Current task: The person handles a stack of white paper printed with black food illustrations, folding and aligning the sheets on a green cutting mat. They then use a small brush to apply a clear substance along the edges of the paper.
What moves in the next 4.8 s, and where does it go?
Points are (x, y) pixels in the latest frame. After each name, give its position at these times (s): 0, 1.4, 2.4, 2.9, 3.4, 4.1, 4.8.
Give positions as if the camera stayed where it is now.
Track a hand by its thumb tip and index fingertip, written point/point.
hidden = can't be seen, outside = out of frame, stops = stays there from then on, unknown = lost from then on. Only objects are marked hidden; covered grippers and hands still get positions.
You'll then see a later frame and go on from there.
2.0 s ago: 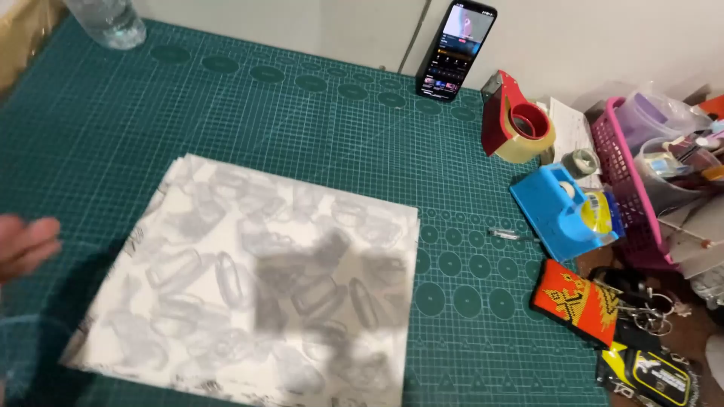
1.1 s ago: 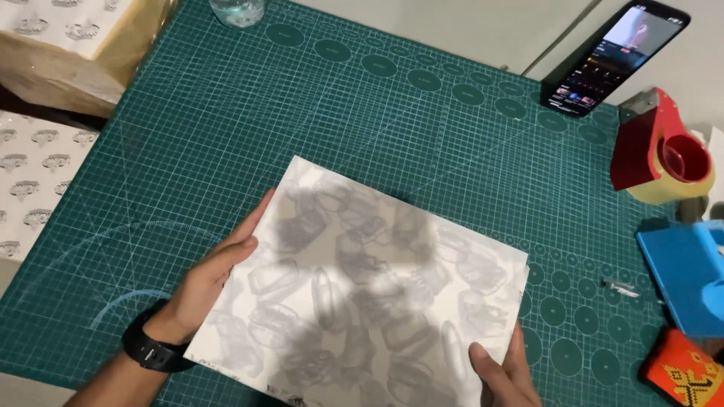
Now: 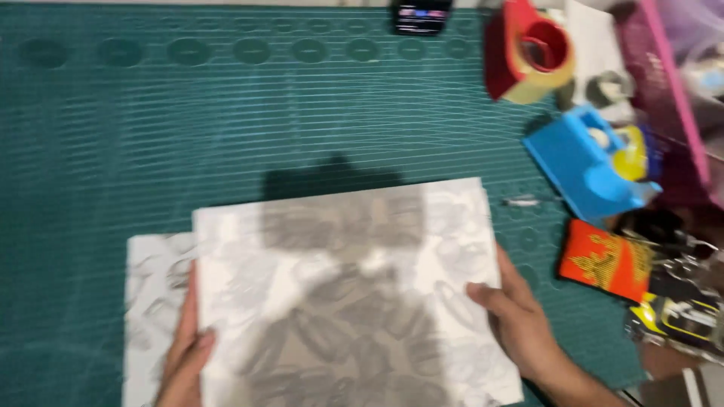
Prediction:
stack of food-print paper: (348, 305) (379, 261) (346, 303) (333, 300) (381, 297) (381, 268) (367, 278)
loose food-print paper sheet: (156, 311) (172, 353) hidden hidden (76, 320) outside outside
left hand: (213, 330)/(199, 268) (162, 343)/(121, 292) unknown
right hand: (472, 287)/(476, 236) (478, 251)/(483, 207) (477, 265)/(479, 219) (466, 246)/(467, 213) (469, 252)/(473, 221) (477, 244)/(495, 214) (462, 219)/(496, 161)

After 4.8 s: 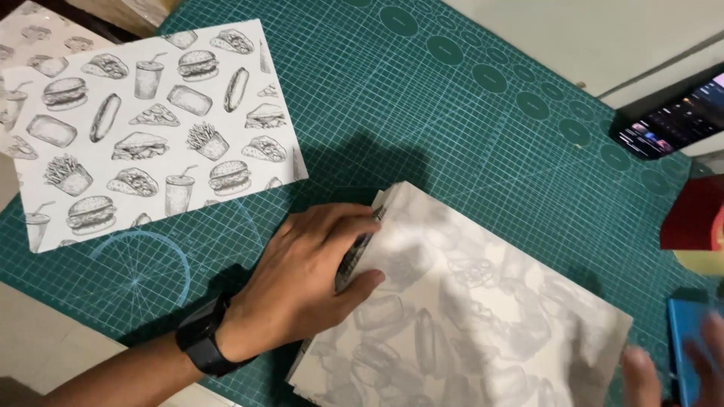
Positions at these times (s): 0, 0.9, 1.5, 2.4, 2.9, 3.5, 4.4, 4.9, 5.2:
stack of food-print paper: (458, 317) (426, 309) (406, 284) (398, 264) (400, 294) (415, 317) (414, 278) (429, 281) (437, 284)
left hand: (376, 276)/(375, 230) (381, 284)/(379, 234) (368, 282)/(370, 223) (350, 273)/(365, 219) (271, 194)/(249, 149) (275, 201)/(259, 164) (386, 347)/(401, 304) (396, 334)/(408, 296) (382, 317)/(398, 293)
right hand: (620, 337)/(699, 314) (420, 199)/(413, 184) (420, 204)/(416, 190) (434, 218)/(432, 205) (459, 236)/(446, 231) (460, 232)/(456, 219) (522, 226)/(524, 235) (500, 223)/(505, 220) (495, 223)/(499, 225)

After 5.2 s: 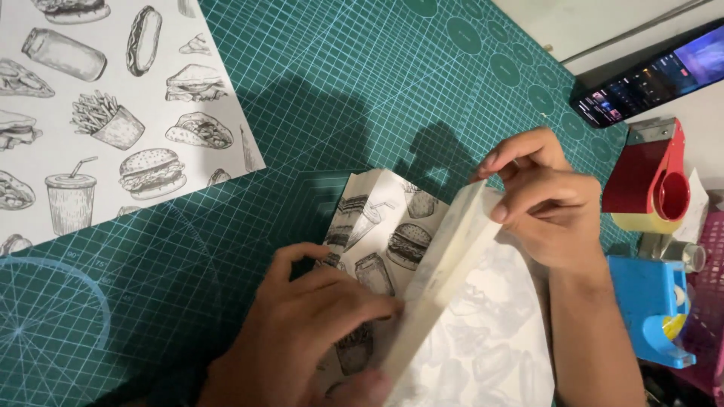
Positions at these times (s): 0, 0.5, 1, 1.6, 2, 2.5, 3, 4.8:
stack of food-print paper: (441, 300) (439, 298) (440, 295) (441, 293) (444, 296) (430, 304) (405, 297) (430, 322)
loose food-print paper sheet: (107, 107) (107, 107) (107, 107) (107, 107) (107, 107) (107, 107) outside (75, 93)
single food-print paper sheet: hidden hidden hidden hidden hidden (540, 313) (547, 357) hidden
left hand: (397, 369)/(399, 317) (390, 334)/(389, 288) (413, 366)/(416, 323) (414, 368)/(413, 313) (412, 364)/(412, 314) (390, 350)/(395, 286) (230, 201)/(194, 154) (186, 195)/(173, 174)
right hand: (493, 216)/(499, 220) (505, 210)/(513, 228) (504, 214)/(512, 214) (504, 214)/(519, 209) (501, 212)/(518, 208) (496, 194)/(502, 184) (514, 192)/(524, 192) unknown

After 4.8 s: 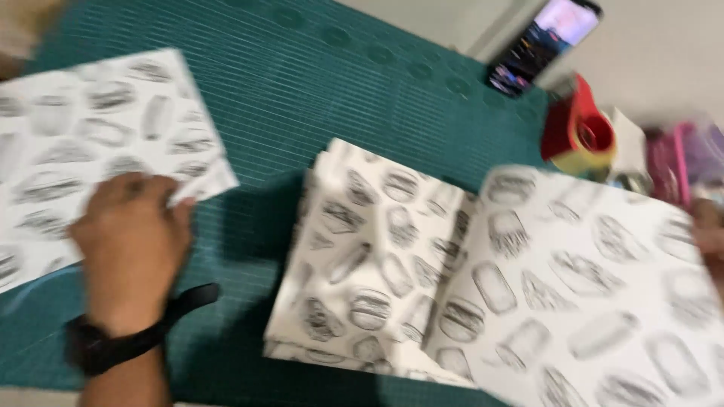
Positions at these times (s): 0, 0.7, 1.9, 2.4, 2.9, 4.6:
stack of food-print paper: (385, 266) (385, 266) (385, 266) (385, 266) (385, 266) (434, 260)
loose food-print paper sheet: (102, 158) (157, 151) (52, 169) (65, 160) (81, 142) hidden
single food-print paper sheet: hidden (525, 294) (383, 252) (383, 252) (383, 252) (464, 266)
left hand: (186, 209)/(175, 195) (165, 208)/(156, 192) (175, 197)/(169, 193) (179, 192)/(174, 188) (173, 175)/(172, 166) unknown

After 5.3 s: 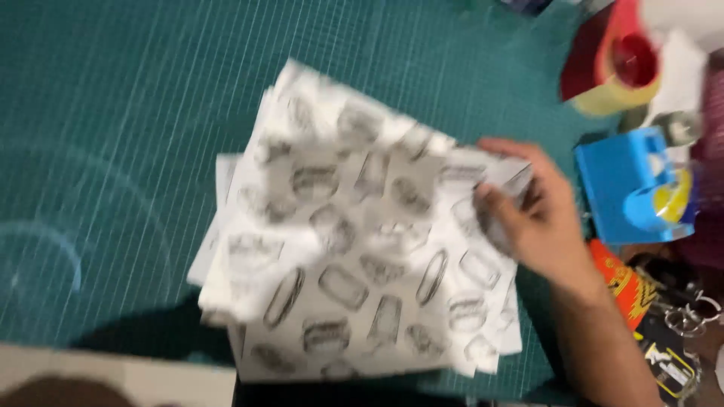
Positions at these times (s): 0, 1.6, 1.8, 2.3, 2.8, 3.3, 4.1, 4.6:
stack of food-print paper: (362, 243) (355, 254) (363, 247) (333, 230) (321, 218) (360, 243) (389, 226) (383, 211)
single food-print paper sheet: (373, 266) (366, 273) (366, 265) (343, 235) hidden hidden hidden hidden
right hand: (475, 191)/(475, 144) (480, 191)/(476, 145) (482, 188)/(486, 151) (491, 192)/(500, 167) (488, 188)/(499, 152) (531, 210)/(548, 179) (566, 162)/(521, 167) (555, 152)/(499, 155)

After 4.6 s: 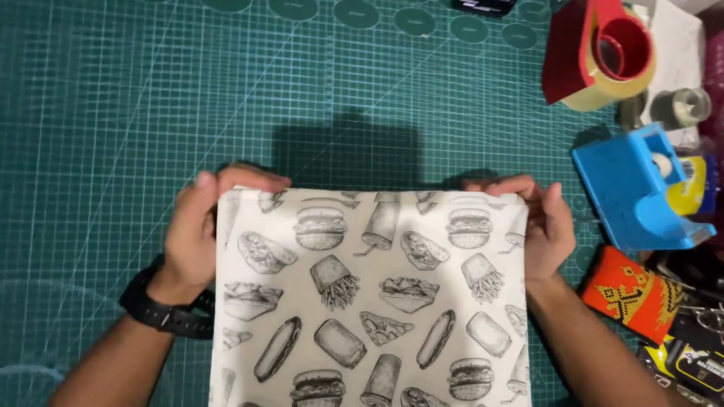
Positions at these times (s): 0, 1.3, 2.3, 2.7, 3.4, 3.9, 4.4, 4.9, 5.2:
stack of food-print paper: (371, 308) (374, 307) (364, 305) (368, 313) (410, 331) (402, 338) (391, 317) (382, 321) (380, 335)
left hand: (195, 173)/(273, 183) (241, 202)/(275, 200) (147, 185)/(257, 193) (243, 214)/(257, 186) (447, 253)/(489, 221) (375, 315)/(381, 237) (497, 235)/(522, 208) (386, 222)/(370, 197) (409, 227)/(398, 197)
right hand: (557, 182)/(494, 190) (531, 207)/(495, 199) (550, 183)/(481, 207) (545, 181)/(486, 204) (537, 182)/(478, 204) (510, 188)/(479, 206) (501, 189)/(488, 208) (499, 190)/(480, 204) (499, 189)/(477, 203)

